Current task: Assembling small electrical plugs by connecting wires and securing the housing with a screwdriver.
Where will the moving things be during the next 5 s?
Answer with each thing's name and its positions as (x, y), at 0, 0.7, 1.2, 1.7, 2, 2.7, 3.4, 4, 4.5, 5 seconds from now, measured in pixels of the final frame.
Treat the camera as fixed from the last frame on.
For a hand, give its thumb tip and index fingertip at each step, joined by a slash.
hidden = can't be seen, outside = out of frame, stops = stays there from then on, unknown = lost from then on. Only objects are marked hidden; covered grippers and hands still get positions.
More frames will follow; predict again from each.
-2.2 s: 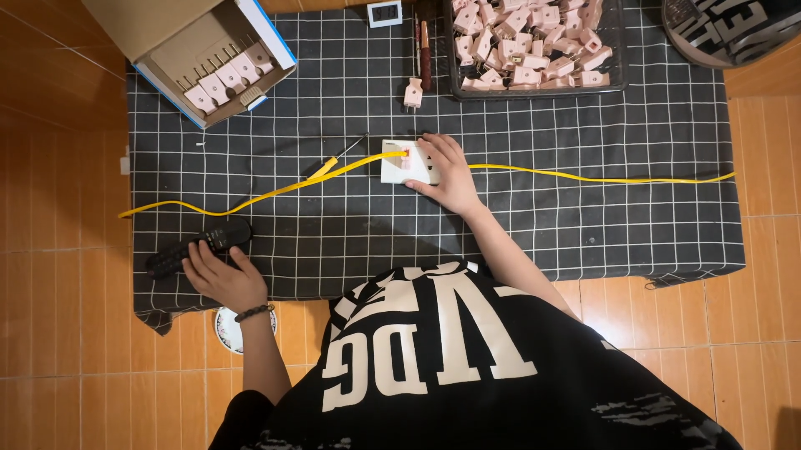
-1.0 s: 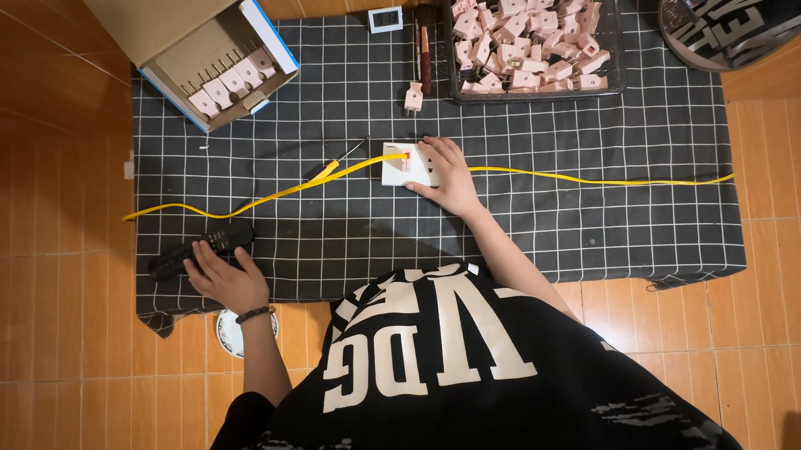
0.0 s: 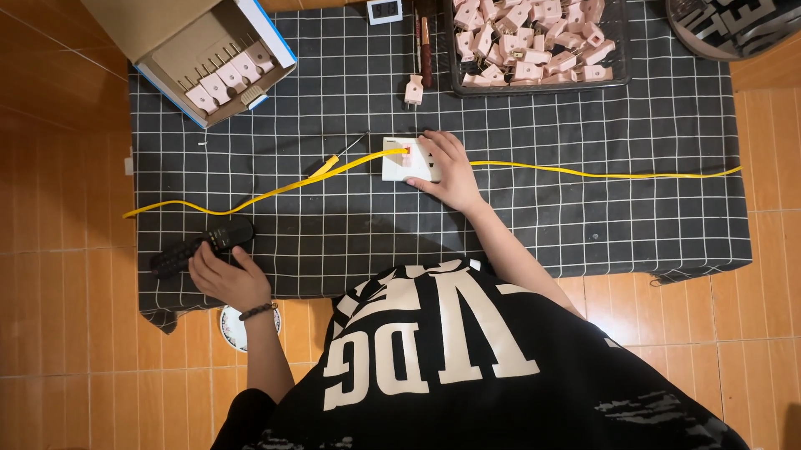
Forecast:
right hand: (405, 181)/(419, 138) (405, 181)/(420, 138) (405, 182)/(420, 139) (405, 181)/(420, 138) (405, 181)/(420, 138) (405, 182)/(420, 138) (405, 182)/(420, 139) (407, 175)/(413, 147) (406, 168)/(408, 145) (419, 158)/(420, 138)

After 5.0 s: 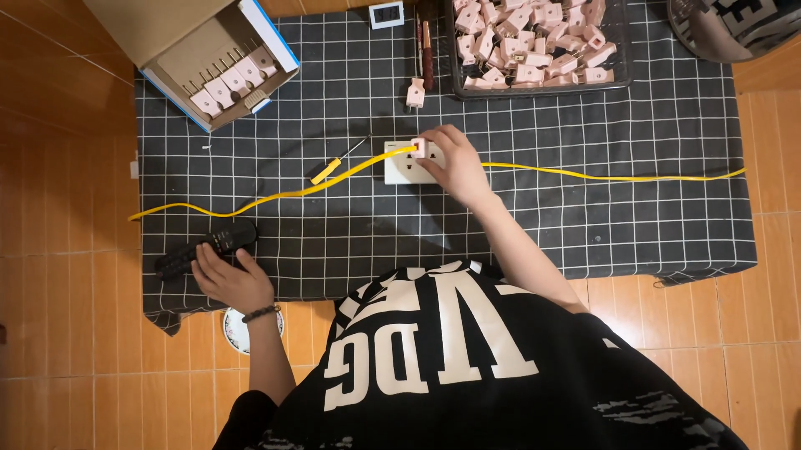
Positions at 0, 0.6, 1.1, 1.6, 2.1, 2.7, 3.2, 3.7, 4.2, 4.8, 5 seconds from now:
pink plug with yellow cord: (418, 149) (417, 153) (421, 154) (437, 152) stops
right hand: (420, 160)/(421, 139) (426, 167)/(419, 144) (417, 164)/(415, 148) (430, 158)/(438, 146) (429, 161)/(438, 142) (419, 248)/(421, 247) (403, 244)/(404, 245) stops

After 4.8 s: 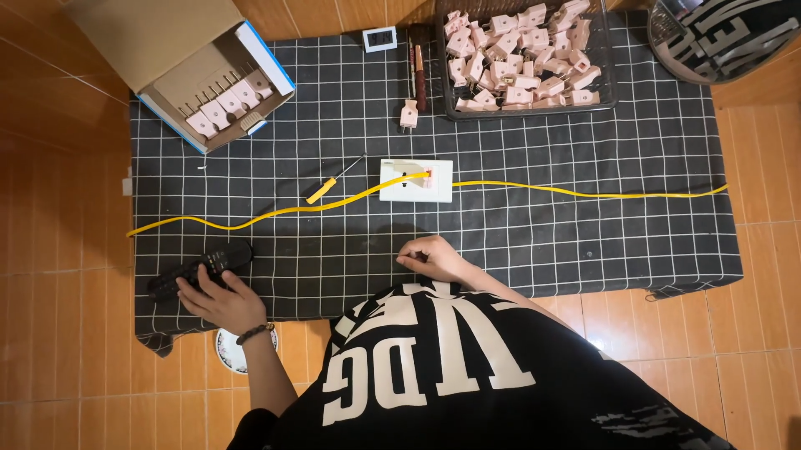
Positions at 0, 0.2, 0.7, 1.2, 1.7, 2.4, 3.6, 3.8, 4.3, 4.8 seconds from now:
pink plug with yellow cord: (427, 177) (427, 177) (427, 177) (427, 177) (427, 177) (427, 177) (427, 177) (422, 174) (409, 165) (426, 166)
white socket box with yellow cord: (416, 180) (416, 180) (416, 180) (416, 180) (416, 180) (416, 180) (414, 180) (415, 181) (478, 168) (509, 163)
left hand: (223, 271)/(200, 267) (223, 273)/(200, 267) (221, 271)/(185, 272) (221, 273)/(192, 271) (223, 272)/(195, 270) (223, 271)/(195, 270) (398, 189)/(405, 171) (442, 184)/(446, 168) (414, 179)/(401, 171) (424, 191)/(421, 187)
right hand: (398, 259)/(398, 261) (398, 258)/(397, 260) (400, 257)/(391, 248) (407, 240)/(403, 226) (412, 236)/(409, 226) (410, 236)/(409, 232) (414, 197)/(437, 149) (415, 205)/(433, 158) (472, 191)/(503, 150) (429, 174)/(417, 172)

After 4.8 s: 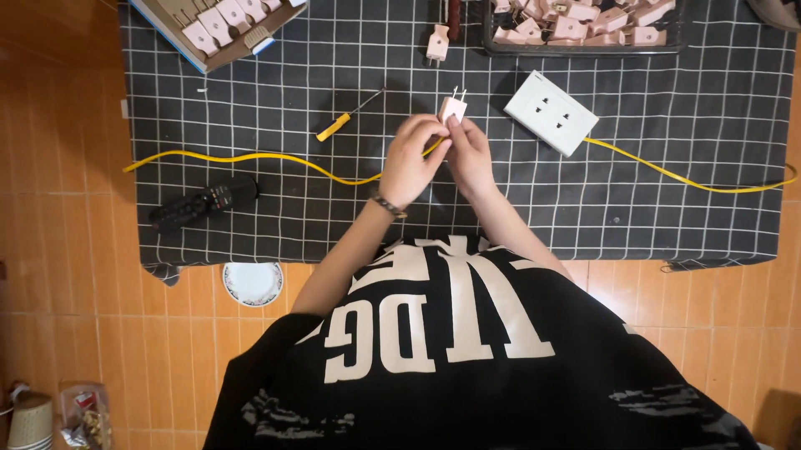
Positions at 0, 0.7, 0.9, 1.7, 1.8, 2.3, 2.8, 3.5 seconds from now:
yellow-handled screwdriver: (347, 116) (399, 131) (407, 134) (420, 114) (424, 113) (409, 117) stops
left hand: (449, 139)/(445, 134) (392, 141)/(394, 126) (403, 144)/(402, 130) (423, 124)/(422, 105) (409, 120)/(414, 118) (407, 99)/(394, 109) (407, 117)/(418, 103) (408, 101)/(400, 110)
right hand: (454, 120)/(441, 117) (439, 115)/(434, 106) (437, 116)/(434, 103) (439, 113)/(432, 109) (437, 114)/(431, 110) (436, 116)/(431, 111) (435, 119)/(439, 101) (435, 119)/(440, 99)

